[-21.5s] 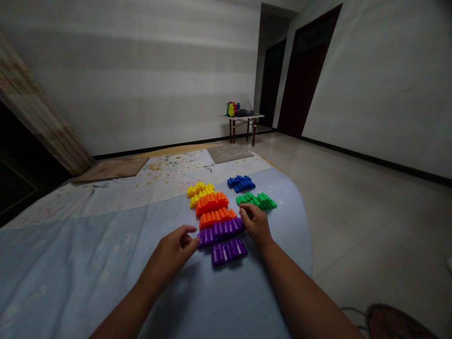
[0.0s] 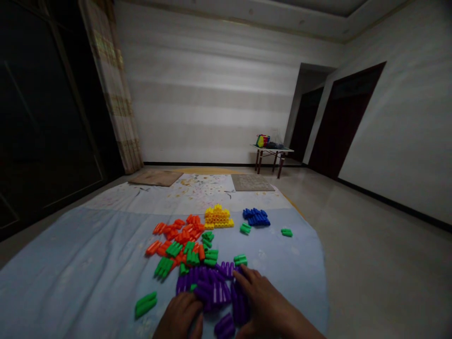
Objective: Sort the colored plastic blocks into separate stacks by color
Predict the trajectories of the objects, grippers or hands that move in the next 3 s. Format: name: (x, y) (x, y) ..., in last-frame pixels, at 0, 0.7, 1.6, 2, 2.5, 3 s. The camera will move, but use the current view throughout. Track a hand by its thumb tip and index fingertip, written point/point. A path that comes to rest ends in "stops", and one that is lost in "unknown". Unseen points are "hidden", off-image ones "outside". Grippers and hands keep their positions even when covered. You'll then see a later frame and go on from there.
bunch of purple blocks: (214, 287) (207, 275) (164, 255) (171, 255) stops
bunch of green blocks: (189, 255) (189, 255) (163, 262) stops
left hand: (200, 316)/(205, 307) (196, 297)/(201, 256) (157, 230)/(152, 223) (197, 296)/(204, 272) (184, 290)/(191, 276) (187, 293)/(198, 275)
right hand: outside/(234, 271) (218, 303)/(220, 254) (187, 247)/(190, 225) outside/(216, 273) outside/(211, 278) (213, 336)/(209, 289)

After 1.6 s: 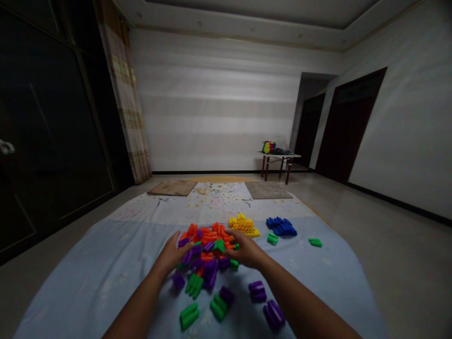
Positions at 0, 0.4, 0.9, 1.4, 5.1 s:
bunch of yellow blocks: (243, 226) (243, 226) (243, 226) (243, 226) (166, 244)
bunch of blue blocks: (281, 227) (281, 227) (281, 227) (281, 227) (207, 253)
left hand: (193, 240)/(185, 232) (246, 309)/(247, 283) (226, 303)/(229, 288) (230, 306)/(239, 287) unknown
right hand: (226, 256)/(224, 234) outside/(257, 285) outside/(253, 290) outside/(253, 302) (183, 227)/(185, 219)

